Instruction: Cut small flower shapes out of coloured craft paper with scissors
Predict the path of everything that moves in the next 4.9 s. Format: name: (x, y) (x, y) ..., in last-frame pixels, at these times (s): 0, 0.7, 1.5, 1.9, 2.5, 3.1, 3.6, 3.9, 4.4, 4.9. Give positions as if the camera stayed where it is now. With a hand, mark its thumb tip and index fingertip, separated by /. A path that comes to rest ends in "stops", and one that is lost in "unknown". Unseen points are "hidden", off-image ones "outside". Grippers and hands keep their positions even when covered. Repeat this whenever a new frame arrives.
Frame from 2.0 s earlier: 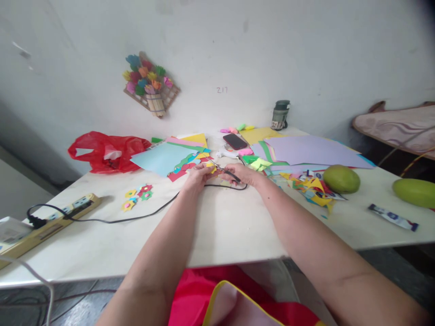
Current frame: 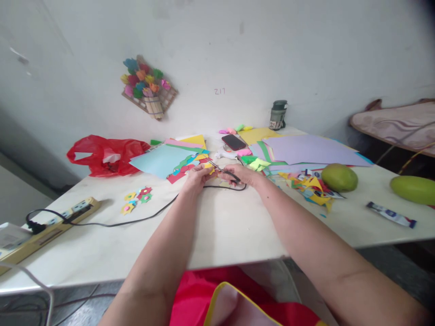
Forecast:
black-handled scissors: (224, 171) (223, 171) (227, 164) (225, 170) (225, 170) (229, 159) (225, 160) (227, 159) stops
small yellow paper piece: (209, 168) (209, 167) (213, 167) (212, 167) (213, 167) (215, 170) (218, 174) stops
left hand: (213, 168)/(210, 169) (213, 168)/(209, 170) (215, 169)/(212, 171) (215, 168)/(213, 172) (215, 168)/(214, 171) (217, 170)/(210, 174) (221, 175)/(218, 176) stops
right hand: (217, 180)/(224, 178) (217, 180)/(222, 178) (220, 171)/(225, 171) (219, 176)/(223, 176) (218, 178)/(223, 177) (220, 170)/(226, 164) (221, 171)/(222, 162) (223, 170)/(224, 162) stops

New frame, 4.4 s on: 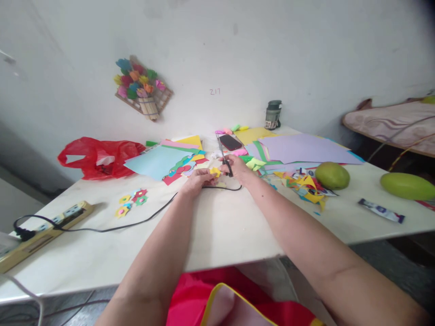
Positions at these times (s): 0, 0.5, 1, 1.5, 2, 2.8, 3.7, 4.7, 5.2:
black-handled scissors: (224, 159) (226, 159) (225, 159) (224, 160) (223, 160) (222, 170) stops
right hand: (217, 168)/(221, 161) (220, 168)/(222, 161) (219, 169)/(221, 161) (220, 170)/(221, 162) (218, 170)/(220, 163) (217, 180)/(221, 176) stops

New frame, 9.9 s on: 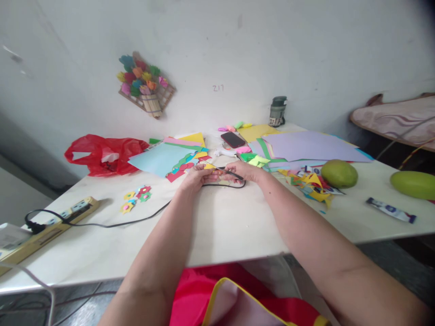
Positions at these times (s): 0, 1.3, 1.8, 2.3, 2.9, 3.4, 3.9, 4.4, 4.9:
black-handled scissors: (225, 169) (226, 156) (229, 155) (228, 156) (224, 161) (230, 155) stops
small yellow paper piece: (209, 167) (212, 165) (218, 165) (218, 167) (214, 168) (216, 164) (218, 166) stops
right hand: (220, 180)/(224, 177) (218, 167)/(222, 160) (220, 162)/(225, 156) (219, 166)/(223, 157) (220, 168)/(223, 168) (223, 166)/(227, 159) stops

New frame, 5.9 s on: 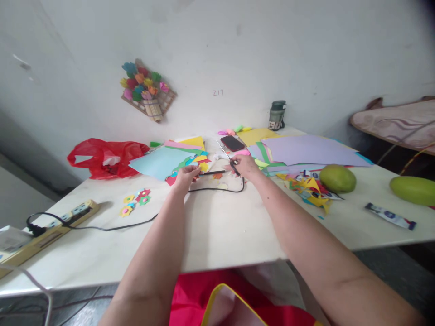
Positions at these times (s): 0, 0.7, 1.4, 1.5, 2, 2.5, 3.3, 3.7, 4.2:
small yellow paper piece: (203, 168) (209, 174) (206, 169) (205, 169) (207, 171) (208, 173) stops
left hand: (204, 168)/(200, 172) (206, 176)/(204, 179) (205, 171)/(201, 175) (205, 171)/(201, 175) (206, 172)/(201, 177) (208, 173)/(204, 176) stops

